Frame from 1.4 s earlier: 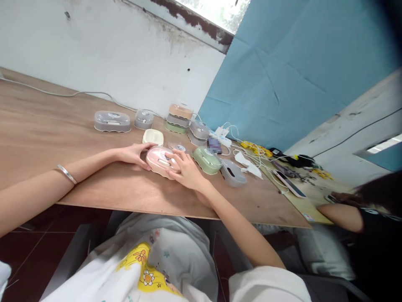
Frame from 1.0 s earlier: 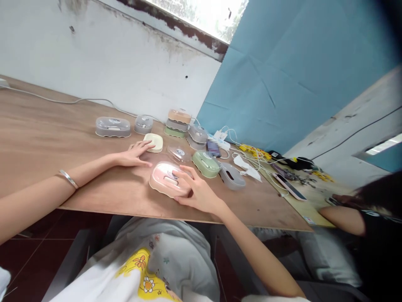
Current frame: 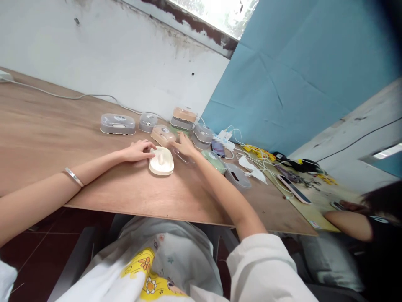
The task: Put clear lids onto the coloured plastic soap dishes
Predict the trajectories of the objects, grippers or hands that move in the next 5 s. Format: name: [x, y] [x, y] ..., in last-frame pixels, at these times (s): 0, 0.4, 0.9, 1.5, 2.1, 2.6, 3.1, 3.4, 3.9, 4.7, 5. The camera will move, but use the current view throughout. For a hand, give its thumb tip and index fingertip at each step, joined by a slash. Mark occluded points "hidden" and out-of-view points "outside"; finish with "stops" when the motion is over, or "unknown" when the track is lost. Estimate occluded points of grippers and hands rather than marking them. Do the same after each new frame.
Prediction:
cream soap dish base: [161, 161] [163, 168] [179, 181] stops
clear plastic lid: [182, 156] [183, 157] [159, 166] [205, 158] [233, 171] stops
left hand: [156, 155]/[156, 150] [155, 155]/[154, 156] [150, 148]/[149, 148] [152, 151]/[151, 150] [153, 152]/[151, 151] stops
right hand: [170, 142]/[176, 133] [176, 159]/[182, 152] [147, 178]/[158, 158] [197, 167]/[202, 149] [228, 176]/[233, 163] [225, 176]/[234, 163] [226, 173]/[237, 165] [226, 175]/[233, 164] stops

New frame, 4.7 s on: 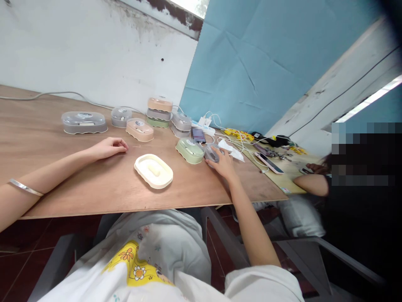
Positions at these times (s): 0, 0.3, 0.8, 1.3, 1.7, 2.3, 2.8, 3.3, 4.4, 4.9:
clear plastic lid: [212, 154] [212, 153] [224, 140] [156, 161] [153, 163] [152, 165] [153, 164] [154, 163] stops
grey-lilac soap dish tray: [212, 158] [213, 157] [220, 143] [153, 166] [150, 169] [149, 170] [150, 170] [152, 169] stops
left hand: [129, 150]/[126, 150] [129, 150]/[127, 150] [130, 150]/[128, 150] [138, 172]/[151, 148] [138, 172]/[147, 153] [137, 179]/[148, 157] [139, 175]/[148, 156] [140, 174]/[149, 153] [139, 179]/[147, 156] [142, 175]/[147, 154]
right hand: [207, 159]/[211, 147] [208, 159]/[211, 148] [223, 143]/[226, 132] [154, 179]/[154, 158] [152, 184]/[149, 164] [156, 187]/[150, 166] [155, 186]/[152, 163] [156, 184]/[152, 162] [155, 185]/[153, 161] [156, 183]/[163, 154]

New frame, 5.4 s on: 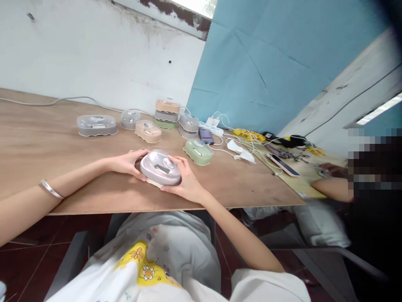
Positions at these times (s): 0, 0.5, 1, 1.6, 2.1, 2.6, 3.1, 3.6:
left hand: [147, 180]/[155, 155] [146, 180]/[156, 155] [148, 182]/[159, 151] stops
right hand: [161, 191]/[167, 157] [162, 192]/[164, 161] [163, 189]/[162, 162] [162, 185]/[167, 158] [162, 184]/[159, 167] stops

